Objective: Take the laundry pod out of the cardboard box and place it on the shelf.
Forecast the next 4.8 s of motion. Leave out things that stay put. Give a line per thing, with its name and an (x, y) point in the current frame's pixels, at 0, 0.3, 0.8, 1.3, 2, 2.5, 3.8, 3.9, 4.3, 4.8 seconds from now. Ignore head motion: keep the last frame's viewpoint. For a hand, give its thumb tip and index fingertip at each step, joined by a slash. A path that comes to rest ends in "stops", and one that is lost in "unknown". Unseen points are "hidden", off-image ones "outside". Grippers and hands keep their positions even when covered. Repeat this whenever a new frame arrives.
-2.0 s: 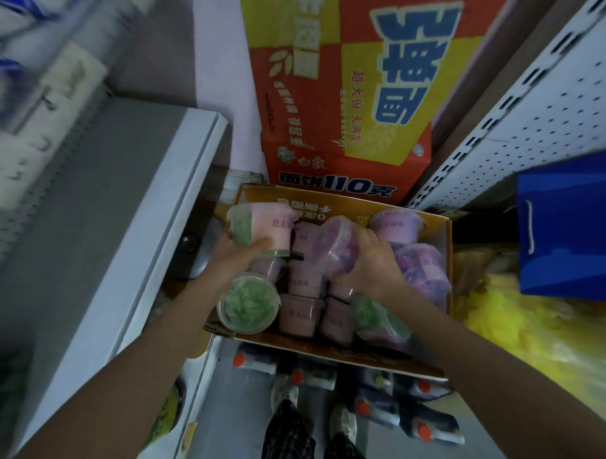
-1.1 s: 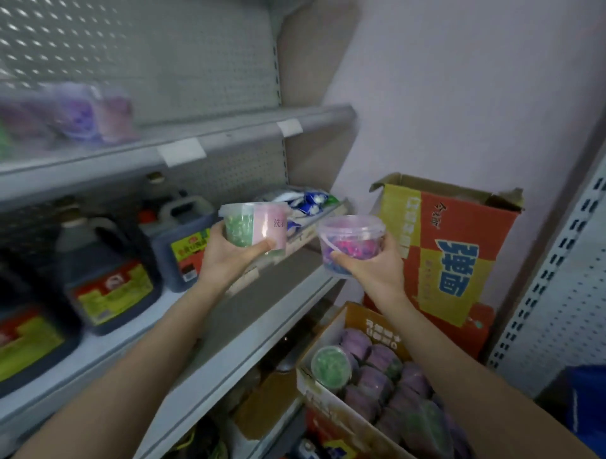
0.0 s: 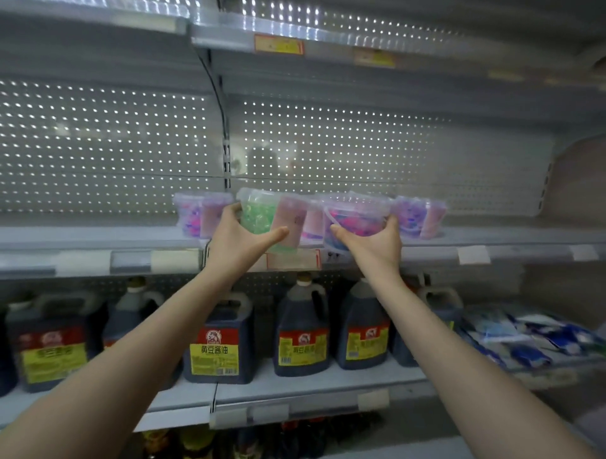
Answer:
multicolour laundry pod tub with white handle: (356, 223) (353, 215) (329, 212) stops
left hand: (286, 227)/(243, 202) (296, 219)/(255, 203) (288, 222)/(273, 225) (284, 235)/(274, 219) (384, 374)/(380, 352) outside/(512, 450) outside outside outside outside
right hand: (335, 224)/(382, 209) (333, 217)/(374, 206) (323, 215)/(348, 225) (356, 236)/(362, 228) (509, 424)/(501, 390) outside unknown

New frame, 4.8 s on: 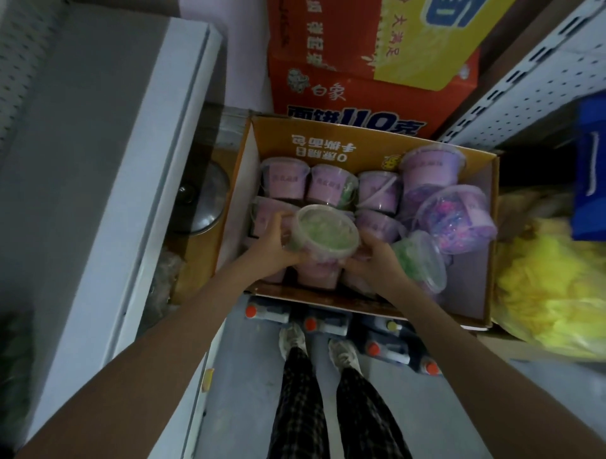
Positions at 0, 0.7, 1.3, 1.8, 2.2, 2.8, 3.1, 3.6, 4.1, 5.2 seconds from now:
green laundry pod tub with pink label: (325, 237) (361, 236) (362, 232) (343, 223) (331, 223) (312, 199) (247, 234) hidden hidden hidden
green laundry pod tub with pink label: (419, 262) (419, 262) (411, 259) (408, 251) (409, 244) (411, 216) (443, 167) hidden hidden hidden
left hand: (311, 256)/(296, 217) (359, 247)/(348, 209) (365, 237)/(355, 205) (345, 227)/(332, 192) (331, 228)/(323, 195) (319, 202)/(289, 157) (283, 279)/(175, 172) unknown
right hand: (338, 262)/(344, 238) (380, 253)/(387, 248) (396, 281)/(444, 263) (400, 258)/(444, 251) (397, 247)/(439, 243) (396, 236)/(441, 198) (435, 223)/(495, 126) unknown

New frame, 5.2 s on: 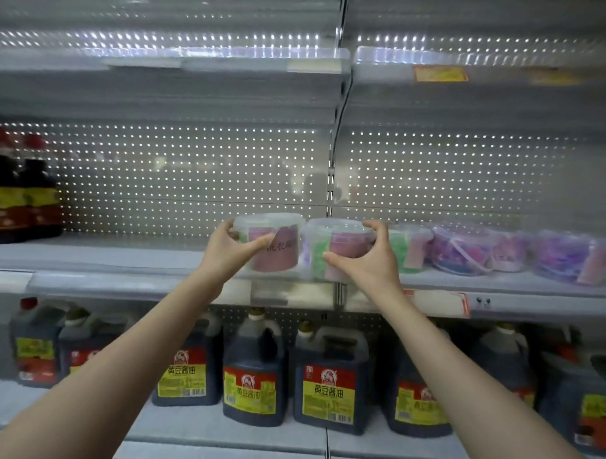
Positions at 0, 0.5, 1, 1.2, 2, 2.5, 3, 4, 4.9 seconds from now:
green laundry pod tub with pink label: (339, 248) (330, 242) (324, 239) stops
left hand: (272, 235)/(250, 222) (276, 239)/(274, 239) (249, 263)/(249, 241) (257, 302)/(265, 279) outside/(523, 458) outside outside outside unknown
right hand: (323, 254)/(360, 222) (317, 246)/(357, 213) (355, 273)/(363, 248) (375, 315)/(380, 289) outside unknown

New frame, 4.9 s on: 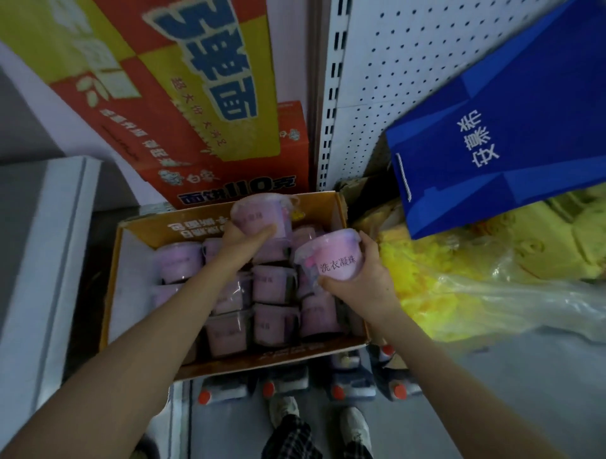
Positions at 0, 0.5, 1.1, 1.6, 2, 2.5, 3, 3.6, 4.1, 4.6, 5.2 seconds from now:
multicolour laundry pod tub with pink label: (330, 257) (246, 323) hidden hidden hidden hidden hidden hidden hidden hidden hidden
purple laundry pod tub with pink label: (262, 217) (31, 358) hidden hidden hidden hidden hidden hidden hidden hidden hidden
left hand: (274, 223)/(237, 220) (61, 371)/(25, 363) unknown
right hand: (320, 277)/(359, 230) (222, 373)/(282, 244) unknown

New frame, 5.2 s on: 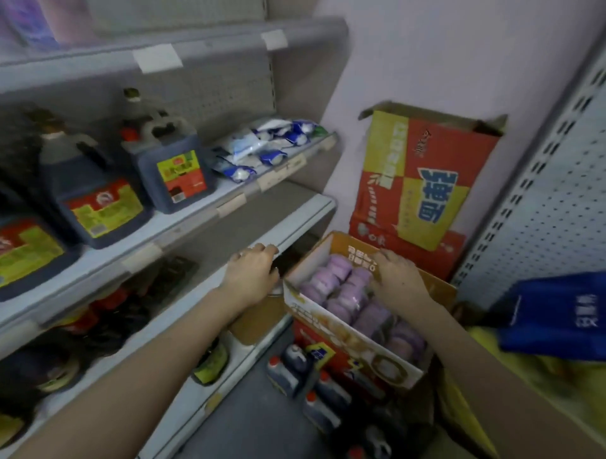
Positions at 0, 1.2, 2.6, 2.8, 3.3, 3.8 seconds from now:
green laundry pod tub with pink label: hidden (365, 265) (365, 268) (362, 256) (333, 224) (226, 191)
green laundry pod tub with white handle: hidden (389, 275) (390, 282) (393, 271) (397, 244) (325, 195)
left hand: (276, 266)/(275, 246) (352, 266)/(352, 261) (371, 273)/(364, 254) (369, 261)/(359, 241) (344, 232)/(321, 205) (244, 200)/(194, 163)
right hand: (372, 276)/(371, 258) (396, 289)/(398, 286) (381, 280)/(403, 279) (383, 269)/(406, 266) (385, 246)/(414, 230) (313, 211)/(339, 171)

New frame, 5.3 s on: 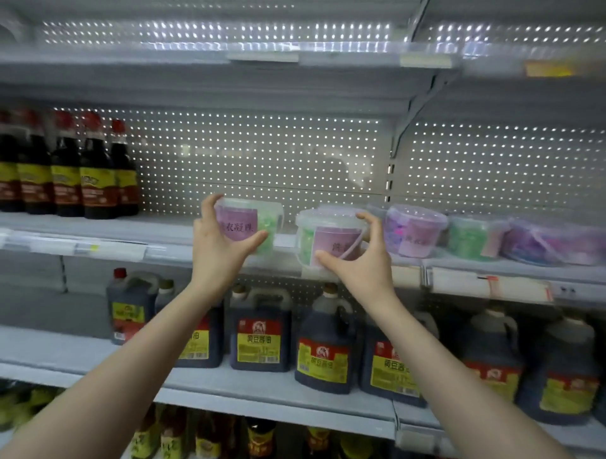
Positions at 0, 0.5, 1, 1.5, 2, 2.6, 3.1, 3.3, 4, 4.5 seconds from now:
green laundry pod tub with pink label: (249, 224) (216, 217) (221, 219) (218, 220) (218, 220) hidden hidden hidden hidden hidden
green laundry pod tub with white handle: (330, 239) (283, 221) (283, 223) (282, 224) (282, 224) hidden hidden hidden hidden hidden
left hand: (268, 234)/(226, 195) (231, 220)/(192, 193) (229, 231)/(197, 199) (257, 289)/(259, 275) (423, 358)/(421, 341) outside outside outside outside outside
right hand: (316, 255)/(351, 214) (267, 229)/(298, 197) (276, 234)/(300, 204) (349, 291)/(351, 266) (546, 401)/(534, 365) outside outside unknown

